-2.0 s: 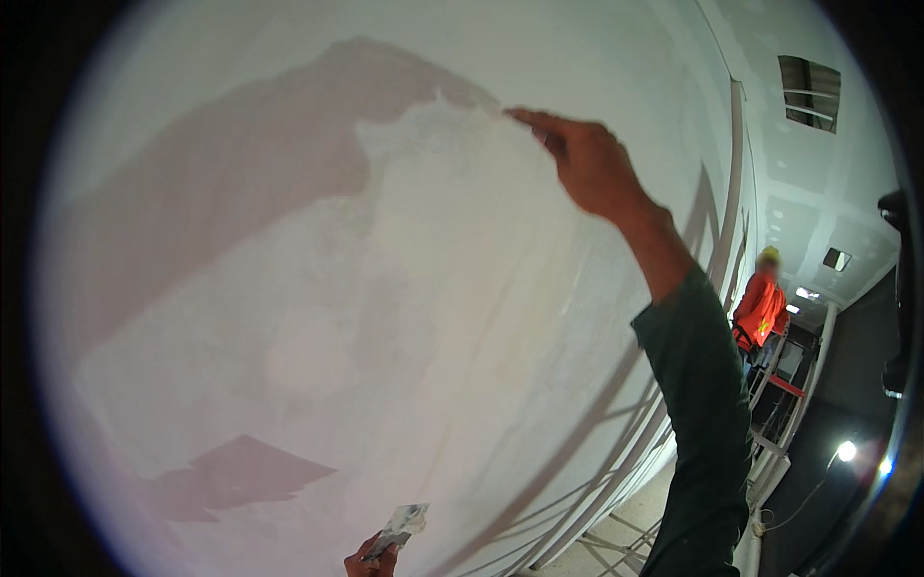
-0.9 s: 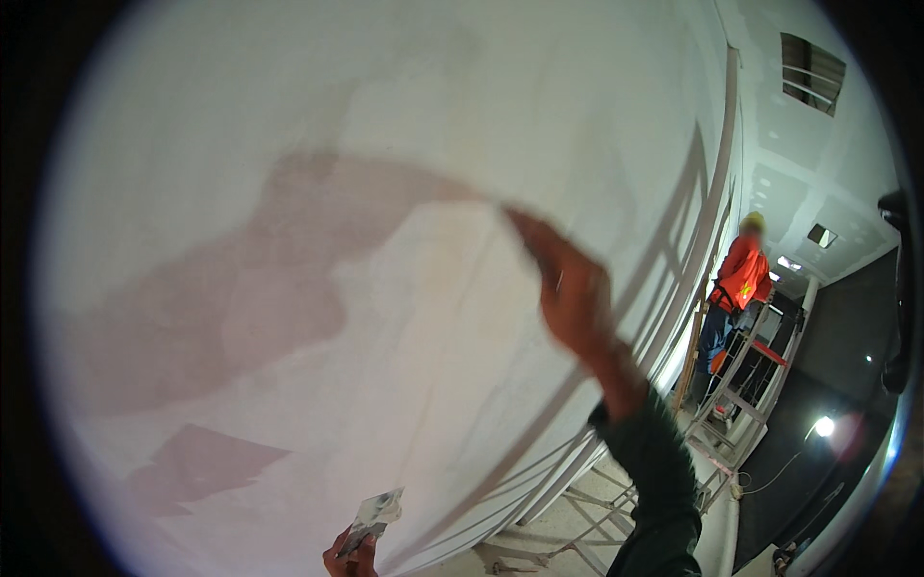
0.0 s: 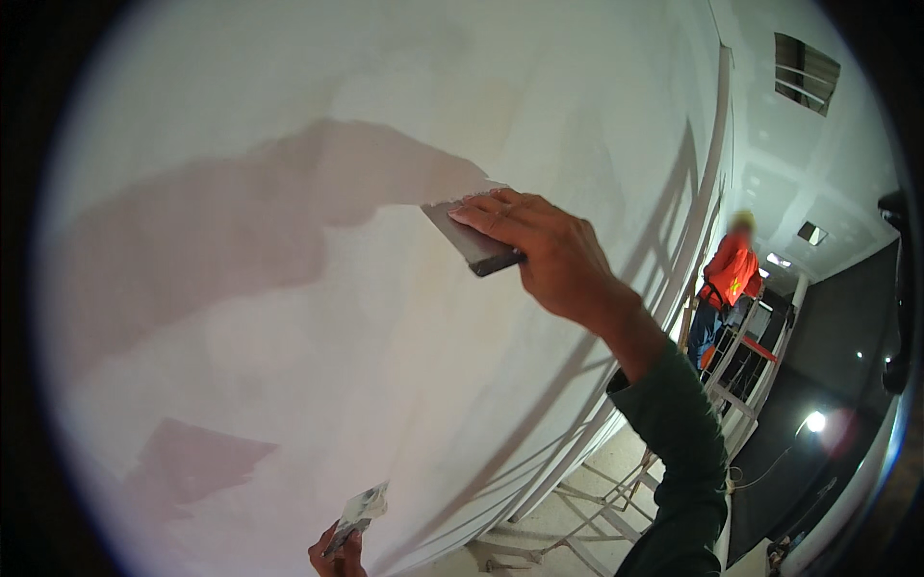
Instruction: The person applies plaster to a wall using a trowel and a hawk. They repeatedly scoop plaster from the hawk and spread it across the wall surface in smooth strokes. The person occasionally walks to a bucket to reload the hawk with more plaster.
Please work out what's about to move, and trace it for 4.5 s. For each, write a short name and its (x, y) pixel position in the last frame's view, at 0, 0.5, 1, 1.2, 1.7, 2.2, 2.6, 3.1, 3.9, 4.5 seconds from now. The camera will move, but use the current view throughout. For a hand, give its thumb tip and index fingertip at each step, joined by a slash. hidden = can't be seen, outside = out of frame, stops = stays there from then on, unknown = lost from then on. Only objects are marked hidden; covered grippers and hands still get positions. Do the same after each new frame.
flat steel plaster scraper with black grip: (472, 232) (528, 146) (477, 295) (445, 361) (471, 278) (480, 218) (430, 381) (514, 201) (448, 494) (447, 517)
plaster-covered steel scraper (hawk): (358, 518) (357, 512) (355, 511) (355, 514) (363, 520) (359, 518) (351, 514) (353, 517) (394, 516) (387, 515)
left hand: (354, 536)/(362, 529) (351, 530)/(358, 524) (348, 529)/(354, 520) (351, 536)/(355, 526) (361, 539)/(364, 528) (357, 536)/(360, 527) (347, 533)/(349, 523) (354, 539)/(356, 530) (390, 535)/(390, 517) (376, 528)/(388, 516)
right hand: (516, 228)/(463, 210) (563, 166)/(528, 126) (494, 315)/(469, 270) (463, 376)/(433, 343) (489, 280)/(457, 239) (521, 227)/(475, 190) (452, 379)/(416, 354) (544, 223)/(514, 186) (452, 502)/(428, 486) (451, 553)/(447, 510)

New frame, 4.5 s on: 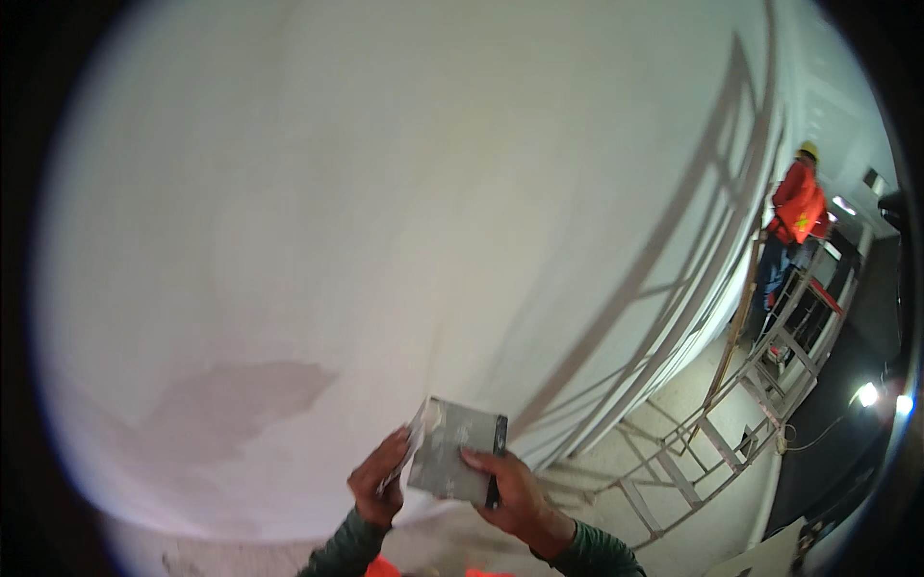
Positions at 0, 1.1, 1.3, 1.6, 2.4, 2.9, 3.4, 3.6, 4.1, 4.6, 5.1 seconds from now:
flat steel plaster scraper with black grip: (459, 452) (559, 107) outside (540, 94) (511, 162) (493, 111) (528, 87) (554, 2) (598, 18) (546, 131) (499, 257)
plaster-covered steel scraper (hawk): (406, 446) (378, 441) (379, 441) (374, 438) (370, 442) (375, 443) (376, 444) (377, 443) (379, 442) (372, 445) (372, 462)
left hand: (395, 460)/(406, 446) (376, 459)/(380, 448) (375, 459)/(379, 448) (369, 455)/(375, 445) (366, 456)/(371, 445) (370, 459)/(376, 448) (370, 459)/(375, 449) (372, 459)/(378, 451) (373, 458)/(378, 450) (367, 463)/(372, 453) (370, 479)/(373, 467)
right hand: (461, 492)/(459, 444) (589, 105)/(548, 71) (599, 21)/outside (584, 115)/(535, 74) (560, 158)/(497, 136) (540, 122)/(484, 92) (556, 102)/(513, 64) (582, 19)/outside (605, 30)/(582, 4) (573, 161)/(544, 101) (519, 261)/(498, 214)

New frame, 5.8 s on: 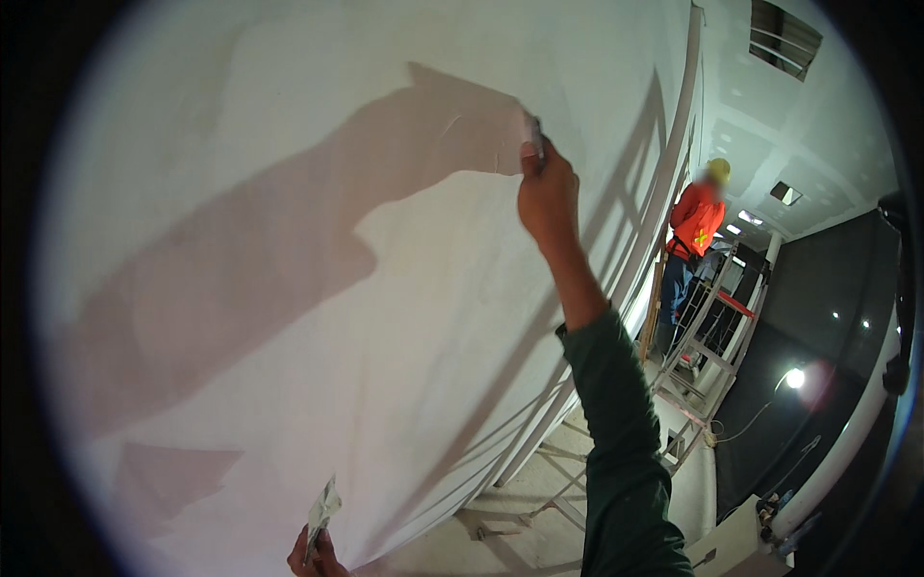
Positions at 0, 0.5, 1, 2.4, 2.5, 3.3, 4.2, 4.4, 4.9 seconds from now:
flat steel plaster scraper with black grip: (533, 138) (506, 116) (498, 195) (419, 507) (417, 507) (374, 250) (336, 385) (341, 439) (360, 327)
plaster-covered steel scraper (hawk): (322, 516) (337, 510) (331, 513) (376, 506) (379, 504) (301, 525) (251, 539) (251, 535) (260, 535)
left hand: (318, 531)/(324, 519) (333, 526)/(338, 514) (328, 527)/(330, 517) (360, 522)/(374, 505) (363, 523)/(379, 505) (308, 550)/(301, 541) (256, 561)/(251, 553) (257, 558)/(251, 548) (265, 558)/(260, 552)
right hand: (528, 150)/(527, 128) (512, 134)/(499, 99) (506, 209)/(492, 171) (439, 501)/(423, 501) (435, 502)/(417, 503) (409, 282)/(376, 239) (361, 395)/(318, 371) (360, 449)/(320, 431) (374, 338)/(349, 299)

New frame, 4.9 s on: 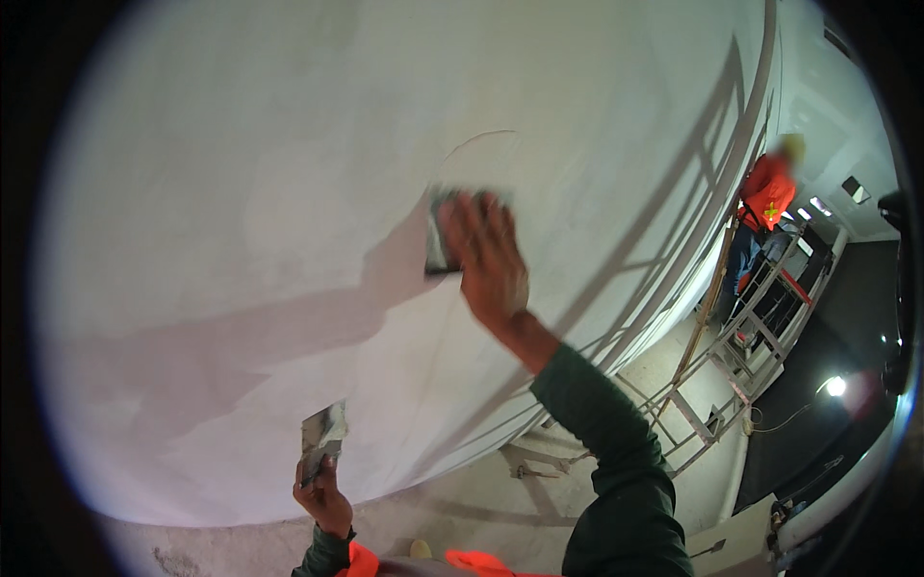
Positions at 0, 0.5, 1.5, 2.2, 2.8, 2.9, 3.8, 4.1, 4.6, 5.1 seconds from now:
flat steel plaster scraper with black grip: (459, 231) (478, 179) (505, 176) (619, 137) (483, 374) (479, 397) (528, 370) (583, 204) (534, 275) (468, 383)
plaster-covered steel scraper (hawk): (322, 440) (326, 440) (323, 444) (347, 431) (415, 414) (424, 417) (387, 448) (371, 438) (364, 436) (346, 449)
left hand: (323, 464)/(319, 457) (329, 460)/(322, 449) (327, 463)/(325, 456) (353, 456)/(331, 440) (408, 442)/(407, 422) (422, 438)/(421, 420) (372, 465)/(390, 449) (355, 465)/(365, 443) (350, 456)/(358, 439) (341, 457)/(347, 440)
right hand: (470, 244)/(453, 203) (515, 207)/(475, 152) (528, 203)/(505, 158) (619, 149)/(618, 126) (478, 384)/(466, 370) (468, 407)/(456, 395) (526, 385)/(517, 379) (593, 225)/(590, 193) (541, 288)/(533, 260) (467, 386)/(470, 368)

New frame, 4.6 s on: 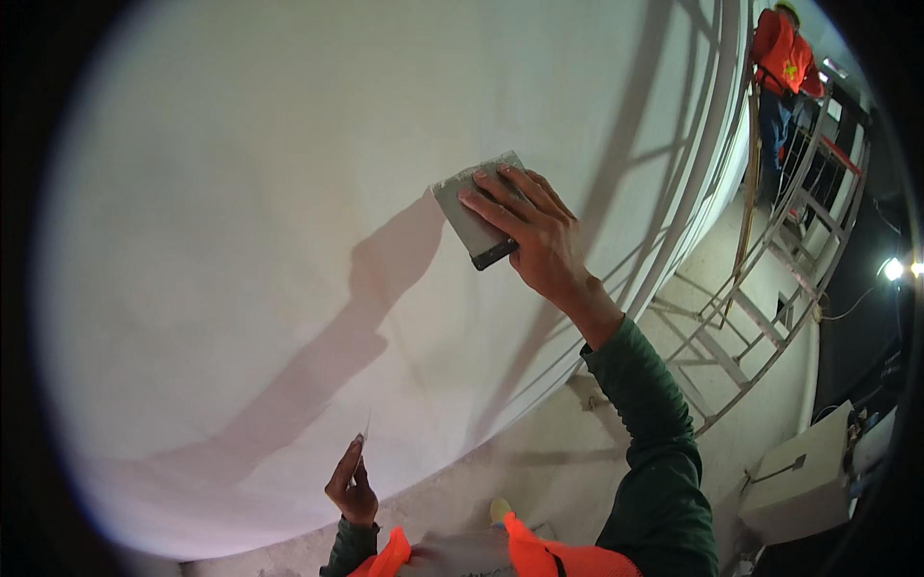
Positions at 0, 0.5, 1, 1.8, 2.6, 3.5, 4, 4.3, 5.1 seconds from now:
flat steel plaster scraper with black grip: (484, 211) (469, 350) (505, 79) (448, 347) (453, 449) (438, 147) (444, 137) (456, 260) (476, 73)
plaster-covered steel scraper (hawk): (364, 437) (348, 455) (365, 437) (338, 453) (404, 468) (378, 440) (365, 437) (362, 445) (372, 440)
left hand: (355, 460)/(356, 443) (345, 463)/(347, 445) (359, 460)/(357, 443) (341, 466)/(330, 452) (393, 482)/(401, 467) (367, 471)/(374, 447) (358, 469)/(360, 445) (354, 475)/(356, 452) (364, 472)/(366, 449)
right hand: (504, 223)/(469, 194) (471, 352)/(465, 334) (533, 115)/(512, 68) (451, 354)/(439, 332) (459, 457)/(432, 439) (471, 162)/(425, 126) (485, 146)/(429, 116) (475, 273)/(437, 248) (495, 104)/(475, 52)

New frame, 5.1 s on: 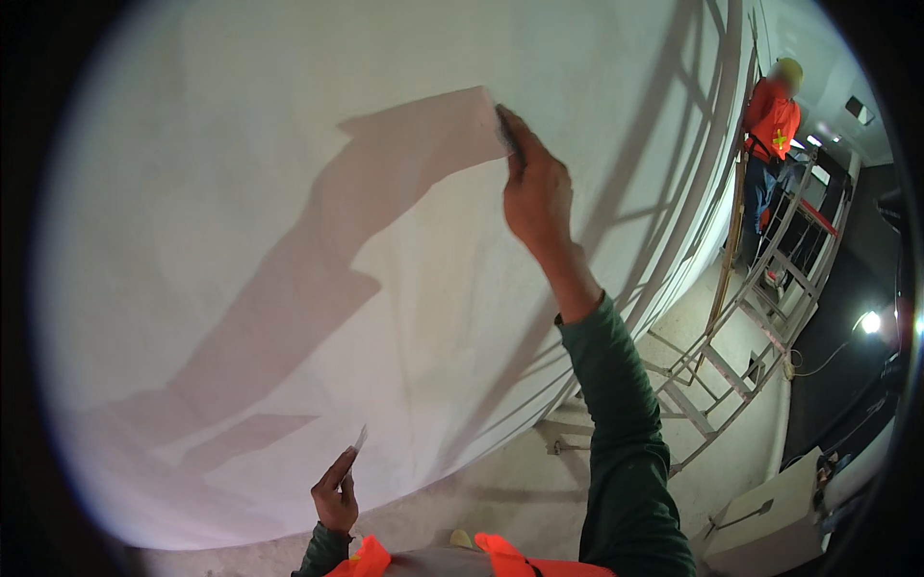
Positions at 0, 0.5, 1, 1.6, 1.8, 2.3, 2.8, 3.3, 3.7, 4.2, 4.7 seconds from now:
flat steel plaster scraper with black grip: (507, 133) (413, 301) (445, 273) (524, 142) (402, 168) (504, 70) (522, 117) (411, 347) (430, 397) (418, 413) (437, 315)
plaster-covered steel scraper (hawk): (357, 444) (349, 451) (357, 453) (346, 459) (351, 450) (357, 447) (362, 450) (337, 460) (301, 479) (282, 484) (282, 483)
left hand: (345, 475)/(351, 453) (338, 476)/(344, 455) (346, 483)/(351, 461) (340, 475)/(343, 458) (346, 466)/(345, 450) (351, 470)/(350, 456) (352, 472)/(355, 455) (333, 478)/(325, 461) (302, 498)/(294, 482) (282, 502)/(277, 488) (280, 502)/(272, 485)
right hand: (517, 160)/(509, 115) (428, 312)/(396, 287) (455, 287)/(436, 258) (524, 166)/(527, 130) (432, 203)/(417, 156) (527, 93)/(507, 61) (536, 135)/(518, 99) (427, 361)/(395, 335) (416, 403)/(433, 381) (407, 408)/(415, 401) (447, 296)/(442, 286)

